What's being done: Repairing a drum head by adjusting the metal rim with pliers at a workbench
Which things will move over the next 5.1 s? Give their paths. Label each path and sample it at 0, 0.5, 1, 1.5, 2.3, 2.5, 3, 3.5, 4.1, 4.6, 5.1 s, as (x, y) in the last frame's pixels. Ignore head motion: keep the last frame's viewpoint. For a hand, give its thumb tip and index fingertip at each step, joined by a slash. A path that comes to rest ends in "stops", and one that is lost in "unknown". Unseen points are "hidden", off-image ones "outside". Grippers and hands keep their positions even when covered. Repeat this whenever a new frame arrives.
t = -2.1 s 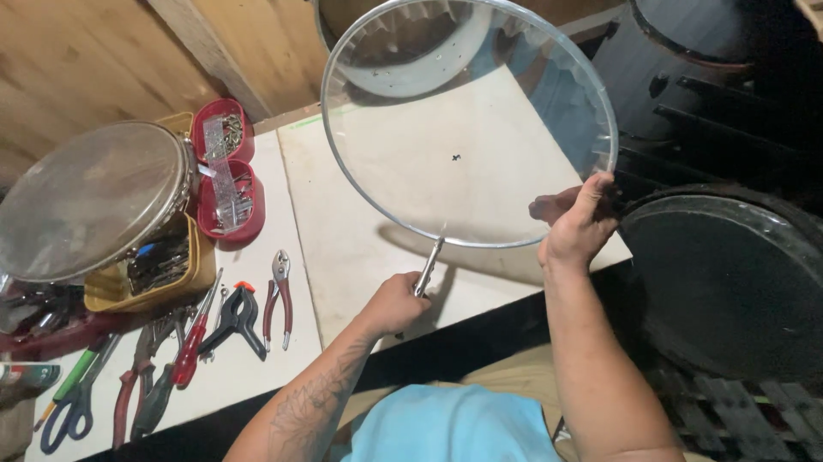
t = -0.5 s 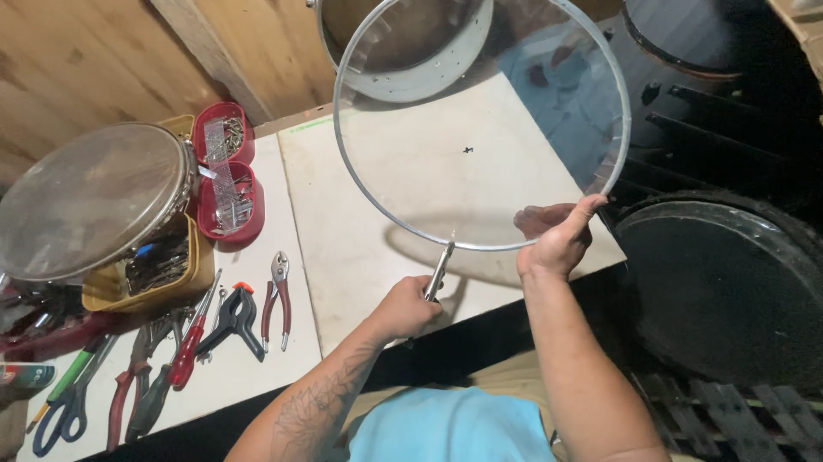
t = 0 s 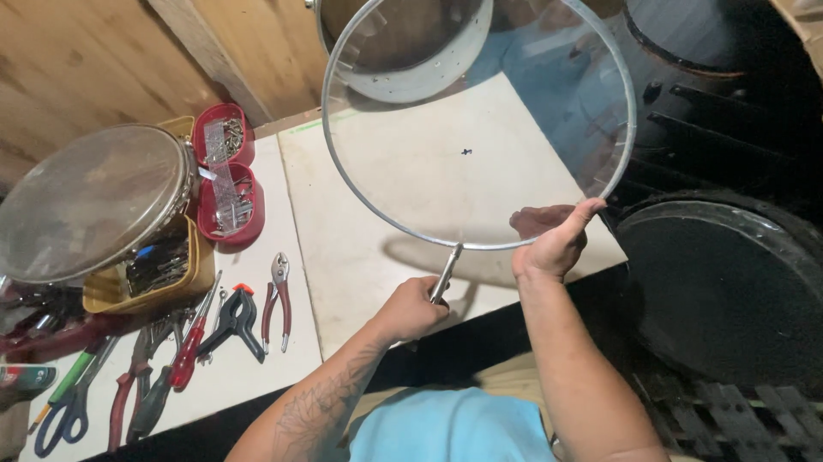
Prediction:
clear drum head with metal rim: (480, 109) (496, 117) (464, 130) (450, 125) (426, 133) (430, 134) (435, 128) (437, 125) (474, 129) (455, 129) (472, 133)
silver locking pliers: (440, 286) (405, 280) (402, 281) (410, 283) (414, 286) (414, 287) (416, 286) (425, 289) (395, 276) (410, 284) (389, 277)
left hand: (444, 314)/(447, 301) (407, 302)/(409, 279) (403, 302)/(407, 283) (414, 303)/(415, 290) (420, 307)/(423, 297) (419, 308)/(420, 299) (423, 308)/(427, 301) (433, 316)/(435, 306) (401, 293)/(395, 272) (417, 302)/(416, 287) (393, 293)/(391, 276)
right hand: (602, 200)/(548, 213) (643, 192)/(587, 190) (613, 193)/(563, 204) (612, 200)/(554, 209) (588, 209)/(537, 214) (591, 210)/(536, 216) (595, 209)/(536, 214) (590, 210)/(531, 215) (622, 196)/(566, 209) (603, 197)/(548, 215) (632, 182)/(573, 193)

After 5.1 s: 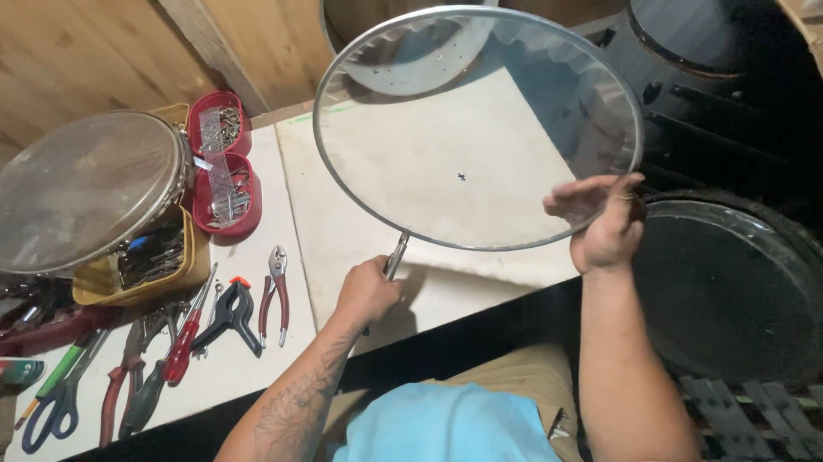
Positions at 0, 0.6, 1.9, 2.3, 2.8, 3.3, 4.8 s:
clear drum head with metal rim: (478, 128) (469, 125) (451, 123) (447, 121) (440, 124) (451, 115) (431, 232)
silver locking pliers: (390, 272) (401, 278) (414, 277) (417, 280) (424, 283) (427, 284) (356, 284)
left hand: (394, 288)/(392, 271) (406, 292)/(405, 280) (421, 292)/(419, 286) (424, 294)/(426, 288) (431, 298)/(434, 292) (435, 300)/(437, 293) (373, 278)/(373, 284)
right hand: (638, 180)/(578, 190) (633, 183)/(575, 193) (616, 194)/(555, 203) (608, 198)/(548, 209) (596, 202)/(539, 211) (599, 207)/(536, 214) (498, 265)/(499, 264)

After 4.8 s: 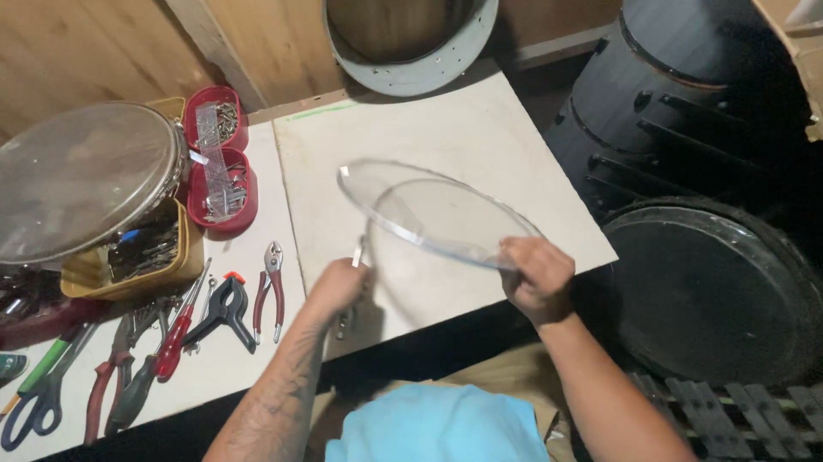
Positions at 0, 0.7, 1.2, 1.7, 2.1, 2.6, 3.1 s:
clear drum head with metal rim: (440, 216) (416, 273) (384, 276) stops
silver locking pliers: (352, 280) (323, 251) stops
left hand: (369, 273)/(369, 280) (340, 247)/(324, 229) (266, 328)/(262, 315) (257, 358)/(252, 345) (346, 295)/(306, 265) (365, 260)/(348, 243) (366, 261)/(348, 244)
right hand: (497, 259)/(497, 259) (497, 350)/(513, 325) (498, 355)/(504, 363) (453, 359)/(462, 367) (468, 357)/(468, 357) (499, 324)/(500, 317) (527, 227)/(527, 233)

